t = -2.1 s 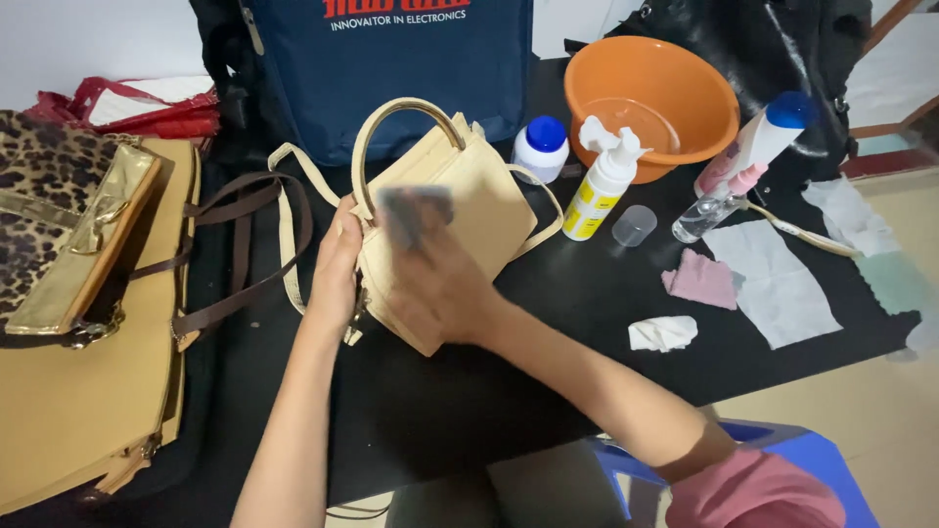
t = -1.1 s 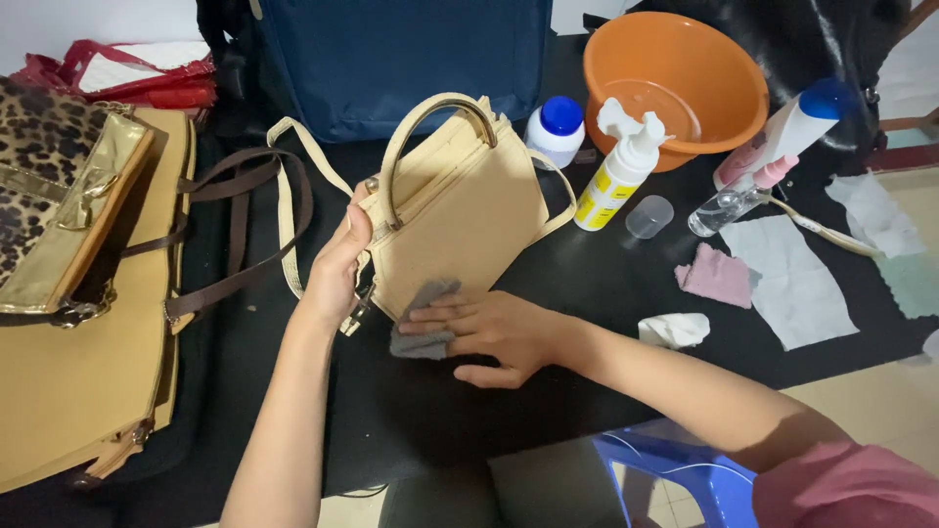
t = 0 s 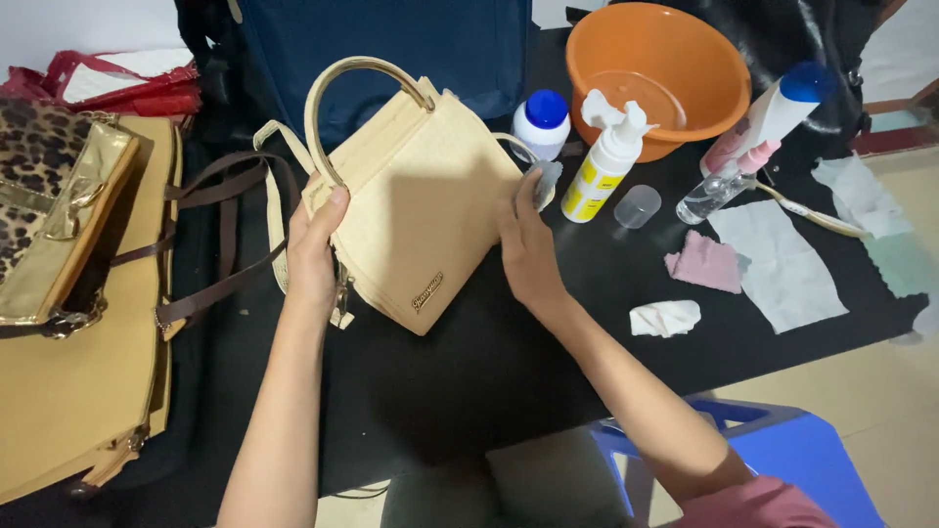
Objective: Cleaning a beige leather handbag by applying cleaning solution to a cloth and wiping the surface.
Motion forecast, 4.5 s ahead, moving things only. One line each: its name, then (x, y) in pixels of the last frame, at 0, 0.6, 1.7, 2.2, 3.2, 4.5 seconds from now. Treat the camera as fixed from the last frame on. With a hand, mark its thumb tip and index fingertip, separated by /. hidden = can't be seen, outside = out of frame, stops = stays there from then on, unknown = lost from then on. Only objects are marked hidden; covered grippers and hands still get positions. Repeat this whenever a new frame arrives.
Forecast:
grey cloth: (544, 183) (530, 210) (436, 340) (591, 294) (611, 299) (611, 299)
white and yellow pump bottle: (603, 167) (603, 167) (603, 167) (603, 167) (524, 287) (529, 274)
right hand: (504, 200)/(537, 171) (493, 231)/(518, 195) (401, 406)/(407, 335) (592, 284)/(599, 261) (462, 270)/(456, 206) (467, 252)/(460, 194)

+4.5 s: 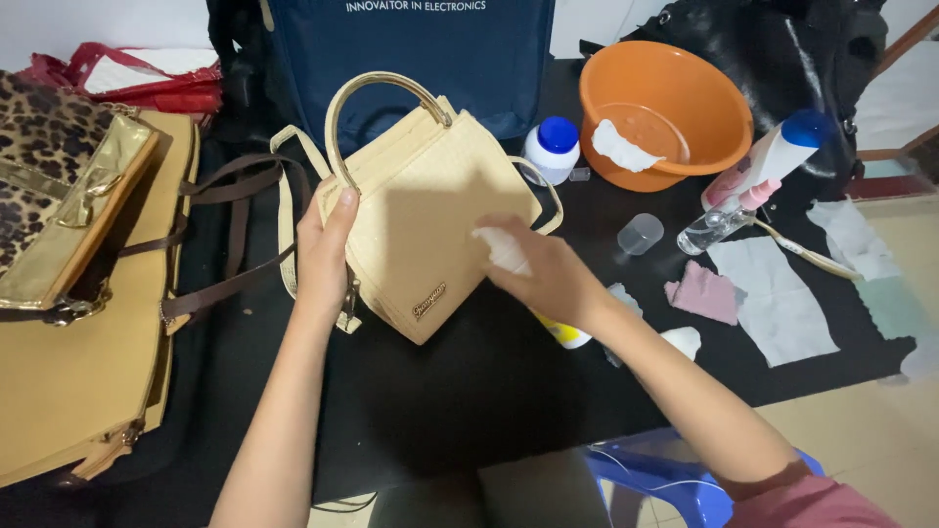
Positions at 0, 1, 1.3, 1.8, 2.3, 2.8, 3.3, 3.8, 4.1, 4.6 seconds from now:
beige leather handbag: (427, 220) (416, 213) (411, 206) (432, 216) (447, 226) (453, 237) (457, 241) stops
white and yellow pump bottle: (537, 292) (608, 204) stops
small crumpled white cloth: (682, 342) (682, 342) (682, 342) (655, 251) (483, 251) (487, 230) (458, 276) (451, 278) (512, 217) (506, 215)
left hand: (357, 190)/(364, 172) (341, 183)/(341, 174) (326, 186)/(329, 182) (342, 200)/(350, 207) (365, 196)/(367, 197) (372, 204)/(371, 188) (377, 206)/(381, 188) (391, 209)/(396, 185) stops
right hand: (479, 266)/(476, 210) (645, 199)/(708, 143) (678, 344)/(681, 313) (632, 246)/(664, 210) (470, 253)/(459, 238) (470, 316)/(464, 247) (454, 383)/(445, 295) (456, 375)/(440, 299) (495, 296)/(495, 222) (502, 289)/(500, 216)

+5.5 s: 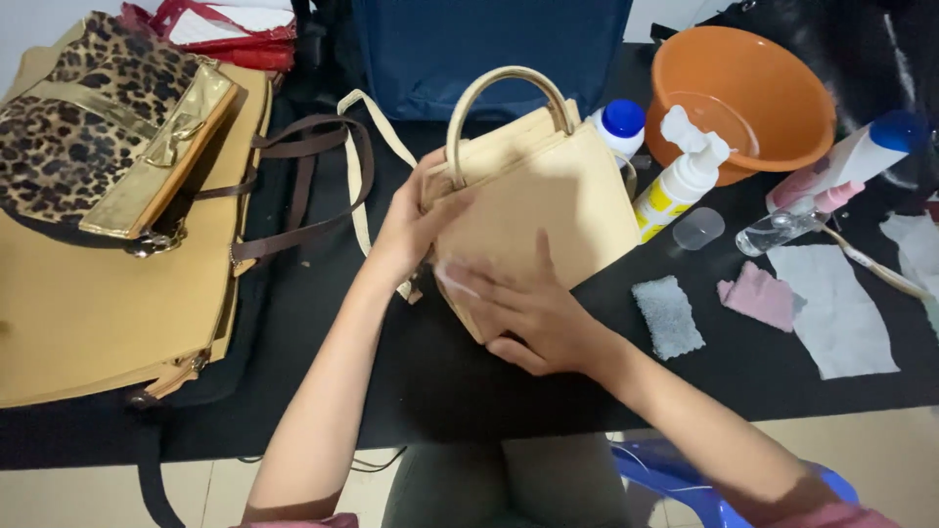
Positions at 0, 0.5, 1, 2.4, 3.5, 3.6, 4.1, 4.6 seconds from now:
small crumpled white cloth: (449, 274) (444, 263) (456, 239) (556, 261) (578, 247) (625, 230) (582, 254) (556, 232)
left hand: (474, 194)/(469, 146) (471, 190)/(479, 149) (465, 190)/(474, 153) (490, 221)/(483, 158) (486, 213)/(475, 156) (490, 215)/(481, 156) (493, 221)/(484, 164) (488, 216)/(477, 164)
right hand: (483, 351)/(443, 290) (464, 343)/(433, 283) (477, 317)/(441, 259) (550, 337)/(546, 279) (569, 326)/(569, 267) (600, 299)/(615, 237) (574, 328)/(573, 272) (553, 306)/(543, 245)

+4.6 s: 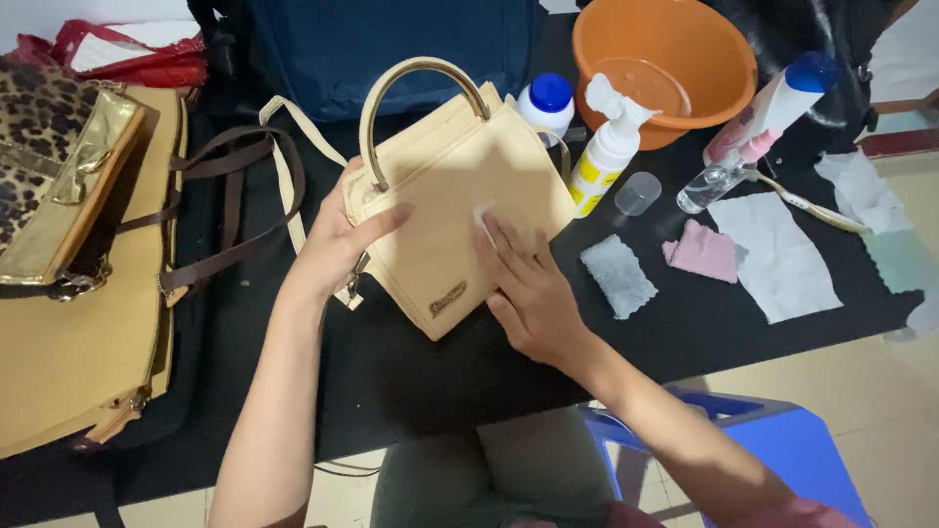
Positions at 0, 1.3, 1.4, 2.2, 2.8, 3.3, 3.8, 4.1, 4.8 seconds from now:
small crumpled white cloth: (483, 217) (492, 164) (481, 197) (487, 198) (457, 210) (482, 165) (380, 271) (448, 185) (453, 170)
left hand: (411, 210)/(393, 159) (402, 203)/(385, 150) (401, 203)/(386, 150) (416, 218)/(401, 159) (415, 215)/(402, 158) (393, 195)/(395, 157) (378, 182)/(384, 149) (365, 170)/(383, 144) (352, 175)/(380, 151)
right hand: (489, 292)/(472, 232) (465, 243)/(469, 172) (468, 288)/(472, 211) (480, 294)/(476, 211) (454, 311)/(441, 226) (475, 259)/(466, 179) (427, 352)/(377, 294) (470, 264)/(441, 206) (460, 261)/(445, 189)

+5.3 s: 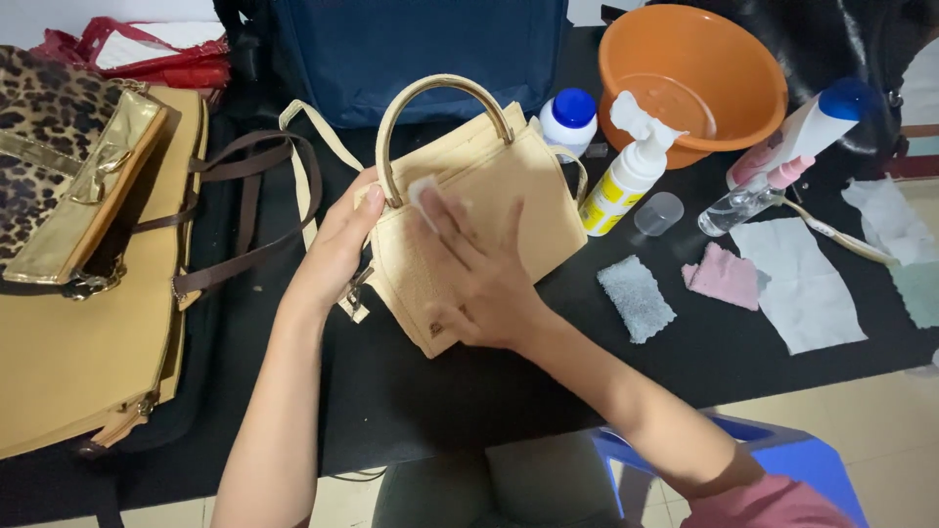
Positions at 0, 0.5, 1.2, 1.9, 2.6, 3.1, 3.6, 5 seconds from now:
small crumpled white cloth: (423, 192) (488, 207) (402, 259) (388, 268) (389, 278) (422, 325) (576, 211) (543, 225)
left hand: (379, 190)/(411, 167) (383, 193)/(414, 171) (382, 190)/(410, 167) (375, 189)/(411, 169) (420, 213)/(432, 173) (439, 243)/(446, 188) (442, 242)/(440, 186) (431, 232)/(418, 159)
right hand: (422, 314)/(411, 212) (471, 304)/(473, 222) (412, 368)/(391, 280) (419, 366)/(385, 288) (392, 382)/(382, 296) (415, 430)/(418, 343) (550, 280)/(560, 222) (522, 302)/(521, 243)

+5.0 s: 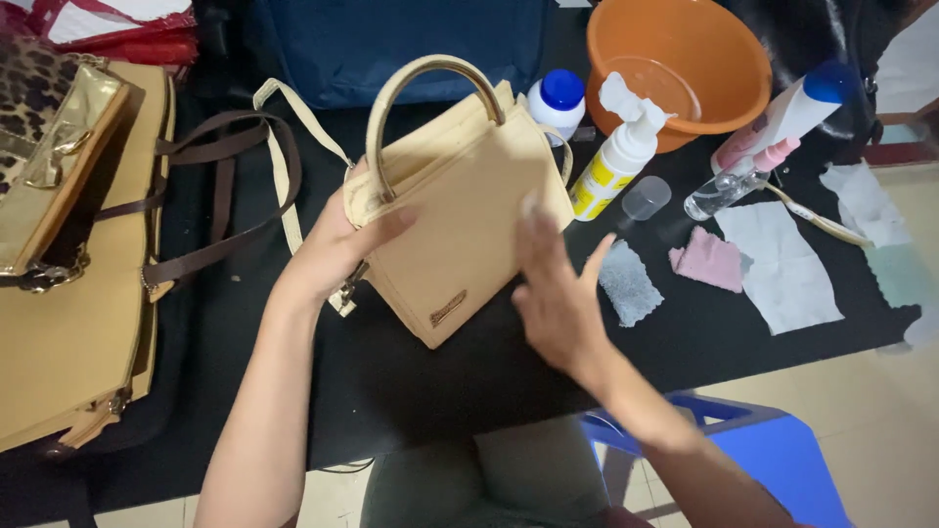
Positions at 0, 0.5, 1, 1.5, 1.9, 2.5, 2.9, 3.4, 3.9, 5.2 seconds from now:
beige leather handbag: (458, 213) (455, 211) (459, 216) (453, 210) (452, 208) (451, 194) (454, 199) (456, 206) (448, 210) (454, 203)
small crumpled white cloth: (530, 207) (480, 174) (532, 176) (516, 175) (449, 164) (390, 228) (405, 166) (430, 225) (544, 165) (530, 199)
left hand: (416, 213)/(400, 137) (416, 212)/(395, 134) (426, 224)/(415, 145) (413, 212)/(396, 143) (404, 217)/(389, 150) (371, 167)/(382, 137) (355, 162)/(367, 130) (407, 209)/(404, 145) (404, 204)/(400, 145) (400, 203)/(387, 146)
right hand: (509, 286)/(507, 226) (460, 276)/(462, 190) (513, 253)/(515, 194) (498, 238)/(499, 178) (432, 261)/(433, 187) (388, 336)/(370, 253) (414, 272)/(396, 197) (440, 313)/(416, 254) (539, 228)/(531, 179) (513, 278)/(505, 220)

